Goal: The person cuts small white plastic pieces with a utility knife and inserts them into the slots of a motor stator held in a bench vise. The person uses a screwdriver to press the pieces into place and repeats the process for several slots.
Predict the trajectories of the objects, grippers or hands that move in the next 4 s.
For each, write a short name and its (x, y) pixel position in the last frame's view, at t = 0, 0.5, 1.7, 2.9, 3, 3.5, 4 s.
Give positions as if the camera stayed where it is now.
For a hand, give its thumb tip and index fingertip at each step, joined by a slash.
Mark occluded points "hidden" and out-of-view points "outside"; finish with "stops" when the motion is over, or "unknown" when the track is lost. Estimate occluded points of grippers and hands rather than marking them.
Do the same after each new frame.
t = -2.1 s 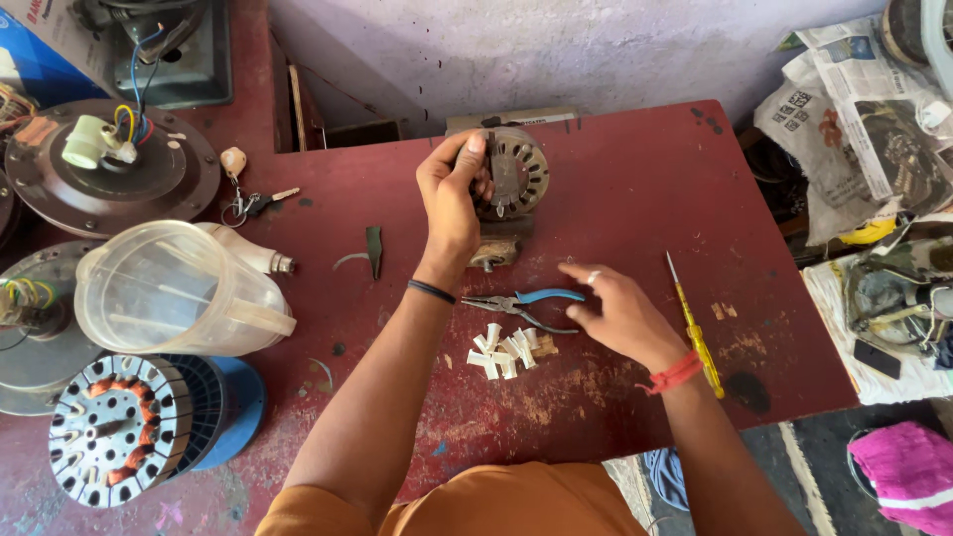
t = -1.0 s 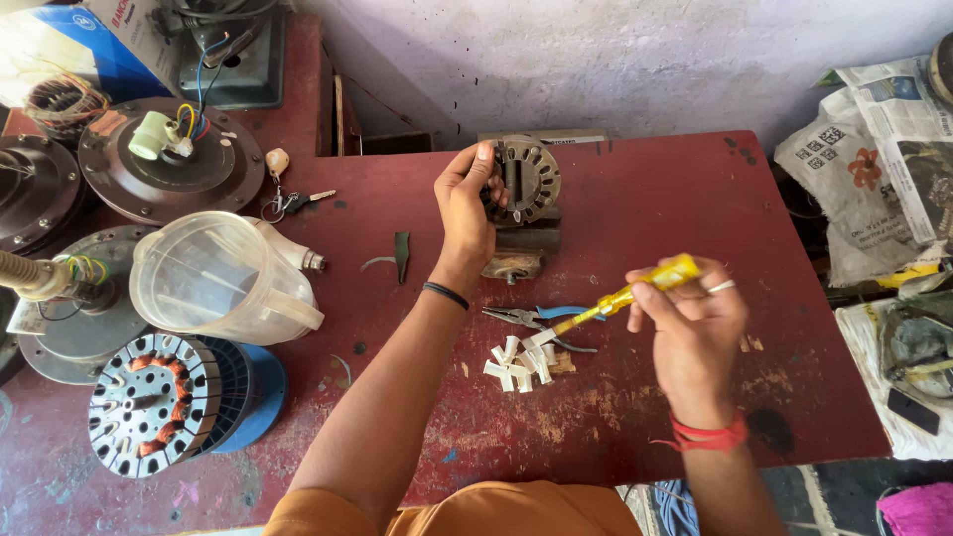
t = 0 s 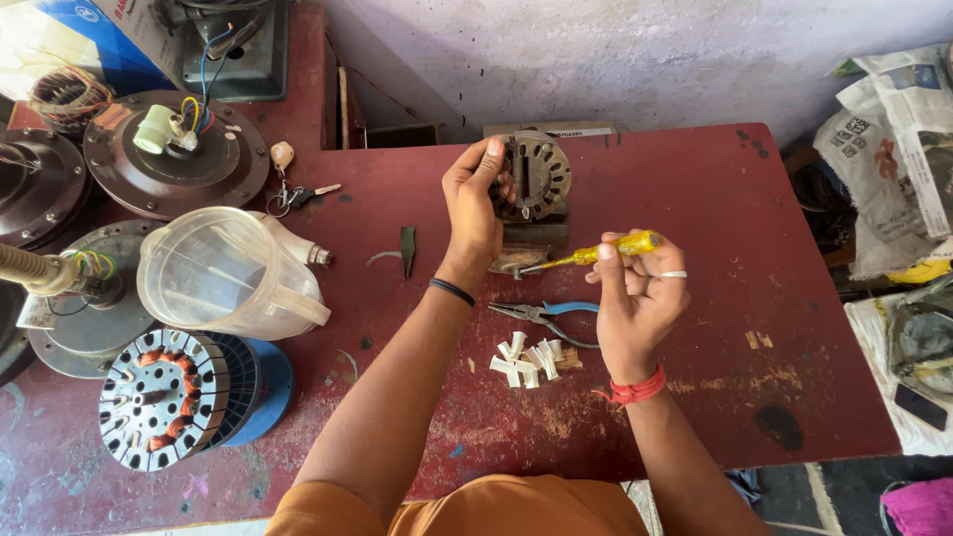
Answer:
slotted metal motor stator: (533, 174) (530, 170) (546, 194) (539, 194) stops
yellow-handled screwdriver: (593, 255) (508, 243) (431, 285) (433, 321) stops
metal bench vise: (530, 243) (544, 224) (534, 248) (526, 247) stops
left hand: (494, 141)/(512, 141) (495, 136)/(516, 133) (525, 197)/(546, 158) (522, 200)/(539, 161) (524, 196)/(539, 161) (519, 197)/(536, 163) (520, 195)/(529, 164)
right hand: (606, 249)/(627, 235) (500, 252)/(502, 232) (419, 304)/(405, 279) (515, 272)/(525, 295) (515, 273)/(515, 290) (516, 274)/(520, 298) (512, 273)/(519, 284)

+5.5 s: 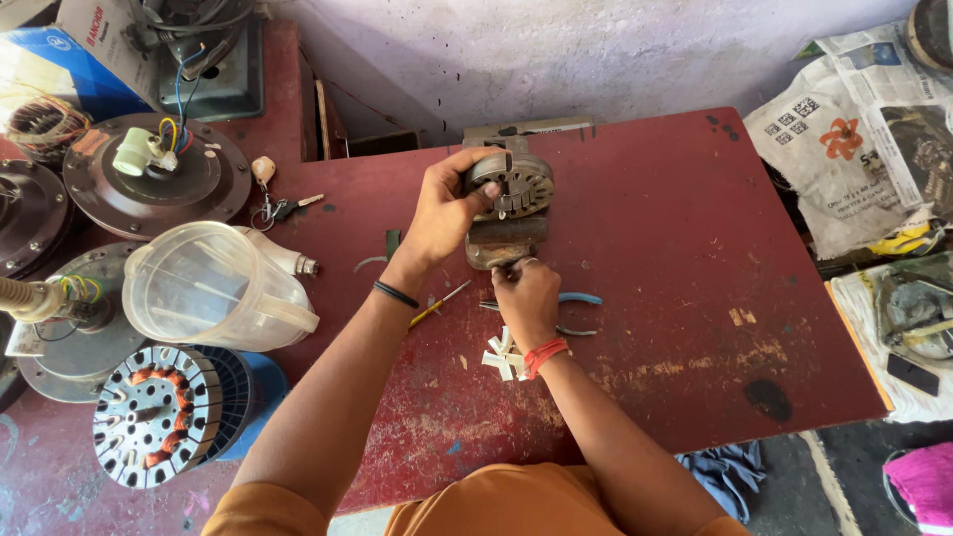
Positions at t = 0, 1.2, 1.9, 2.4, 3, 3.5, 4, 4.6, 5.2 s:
left hand: (499, 190)/(507, 160) (499, 190)/(507, 160) (493, 142)/(500, 171) (489, 138)/(489, 181) (490, 138)/(496, 177) (490, 134)/(496, 177) (500, 138)/(504, 177) (490, 137)/(491, 185) (490, 135)/(488, 187)
right hand: (492, 259)/(502, 270) (497, 273)/(501, 291) (495, 270)/(507, 284) (494, 262)/(506, 269) (494, 267)/(508, 281) (492, 269)/(509, 279) (490, 274)/(505, 290) (498, 266)/(504, 296) (497, 271)/(512, 280)

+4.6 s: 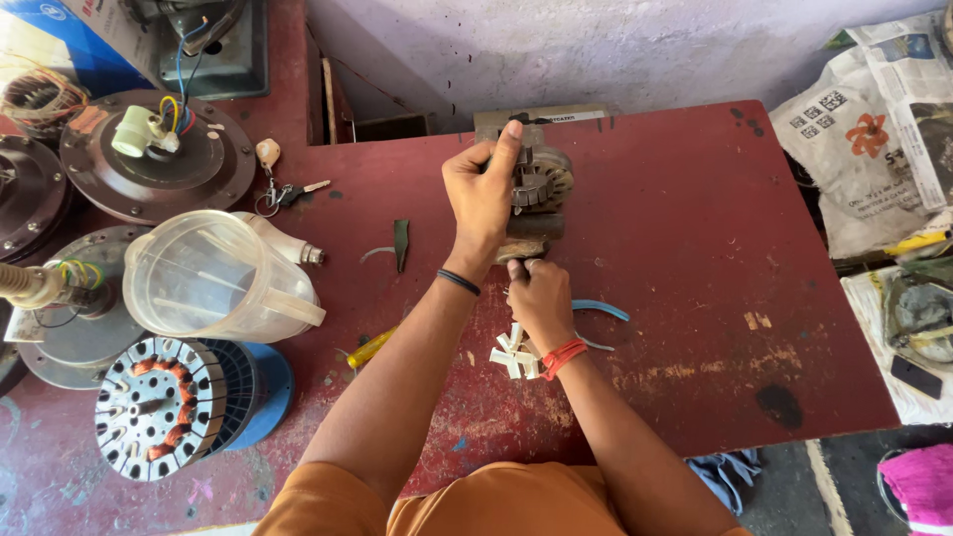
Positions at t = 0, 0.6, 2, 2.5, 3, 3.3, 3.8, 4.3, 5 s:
blue-handled needle-nose pliers: (582, 310) (582, 310) (582, 310) (557, 311) (593, 307) (580, 303) (607, 304) (571, 307) (567, 284)
right hand: (510, 262)/(515, 292) (510, 267)/(524, 277) (511, 263)/(508, 278) (591, 320)/(585, 293) (646, 326)/(625, 303) (611, 328)/(560, 308) (610, 325)/(597, 307) (563, 321)/(561, 302) (583, 290)/(567, 274)

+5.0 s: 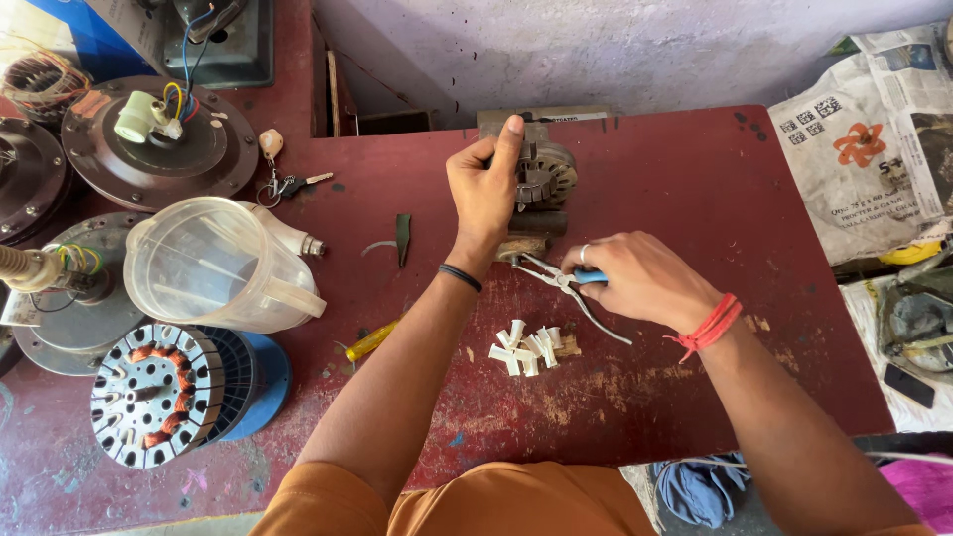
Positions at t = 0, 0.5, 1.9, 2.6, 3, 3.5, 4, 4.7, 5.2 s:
yellow-handled screwdriver: (374, 339) (374, 339) hidden hidden hidden hidden hidden (444, 352) (461, 329)
blue-handled needle-nose pliers: (569, 281) (548, 266) (614, 271) stops
right hand: (584, 288)/(569, 272) (572, 269)/(587, 276) (410, 348)/(410, 337) (509, 260)/(522, 278) (511, 260)/(511, 271) (514, 271)/(515, 263) (605, 283)/(631, 263) (445, 368)/(430, 353) (486, 345)/(457, 326)

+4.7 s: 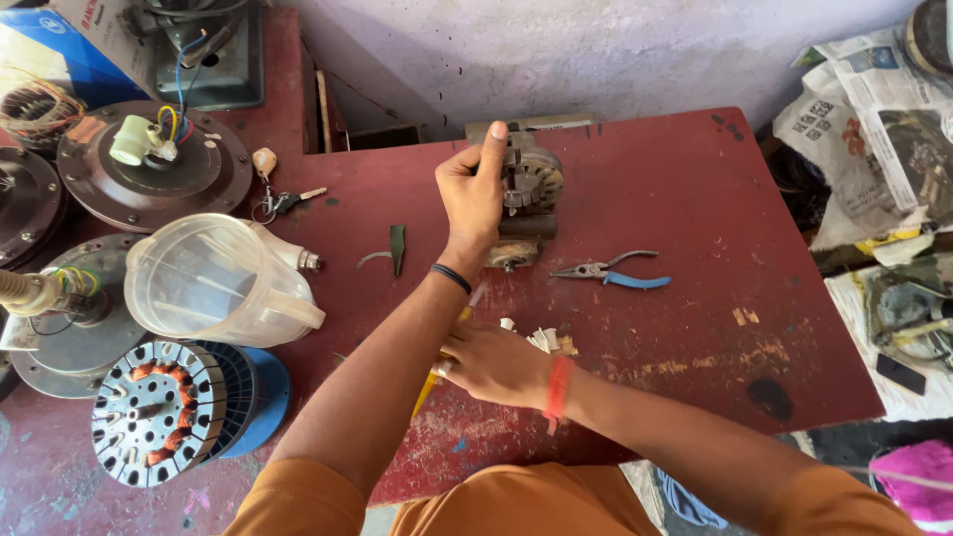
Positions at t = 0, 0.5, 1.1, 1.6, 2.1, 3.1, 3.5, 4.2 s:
yellow-handled screwdriver: (444, 354) (460, 331) (460, 322) (450, 278) (562, 236) (562, 280) (609, 254) (575, 260)
left hand: (496, 126)/(494, 182) (498, 129)/(495, 184) (499, 126)/(499, 183) (507, 136)/(509, 171) (496, 150)/(514, 164) (488, 142)/(504, 163) (501, 153)/(517, 161) (497, 153)/(515, 159)
right hand: (445, 370)/(430, 357) (485, 346)/(455, 327) (484, 331)/(465, 311) (470, 287)/(466, 261) (545, 238)/(556, 229) (539, 282)/(545, 275) (607, 249)/(607, 248) (573, 254)/(574, 258)

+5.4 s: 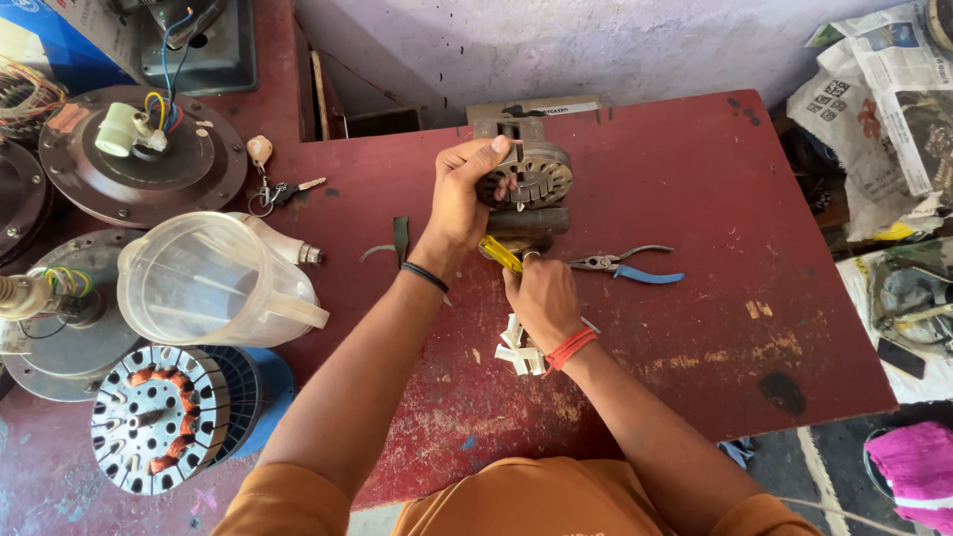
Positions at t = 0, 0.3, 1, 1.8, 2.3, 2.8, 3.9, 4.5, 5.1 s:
yellow-handled screwdriver: (511, 261) (478, 319) (429, 300) (435, 276) (440, 238) (485, 219) (596, 217) stops
left hand: (502, 141)/(518, 148) (502, 142)/(519, 148) (536, 137)/(526, 146) (541, 136)/(530, 146) (545, 138)/(531, 148) (548, 146)/(533, 151) (564, 134)/(545, 149) (539, 132)/(519, 172) (555, 136)/(536, 170)
right hand: (506, 268)/(523, 283) (461, 345)/(484, 321) (388, 329)/(397, 309) (393, 294)/(412, 285) (416, 245)/(428, 227) (476, 227)/(493, 212) (586, 211)/(595, 215) stops

